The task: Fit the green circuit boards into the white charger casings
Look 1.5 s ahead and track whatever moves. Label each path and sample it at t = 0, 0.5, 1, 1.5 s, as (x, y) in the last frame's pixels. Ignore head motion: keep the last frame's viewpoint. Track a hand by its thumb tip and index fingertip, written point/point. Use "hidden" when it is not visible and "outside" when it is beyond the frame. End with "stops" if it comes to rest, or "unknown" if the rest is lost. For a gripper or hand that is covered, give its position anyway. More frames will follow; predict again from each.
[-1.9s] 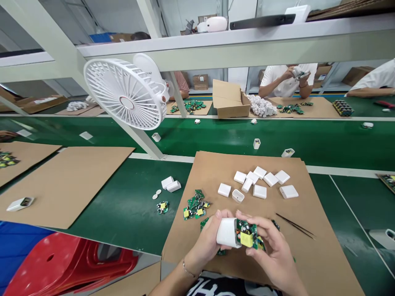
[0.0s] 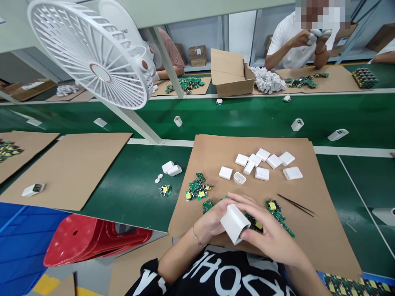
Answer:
white charger casing: (235, 224) (242, 211) (235, 207) (247, 193)
left hand: (225, 200)/(243, 218) (237, 216)/(251, 201) (236, 209)/(249, 196) (247, 191)/(253, 180)
right hand: (234, 233)/(227, 204) (245, 208)/(236, 203) (240, 215)/(237, 201) (297, 204)/(271, 191)

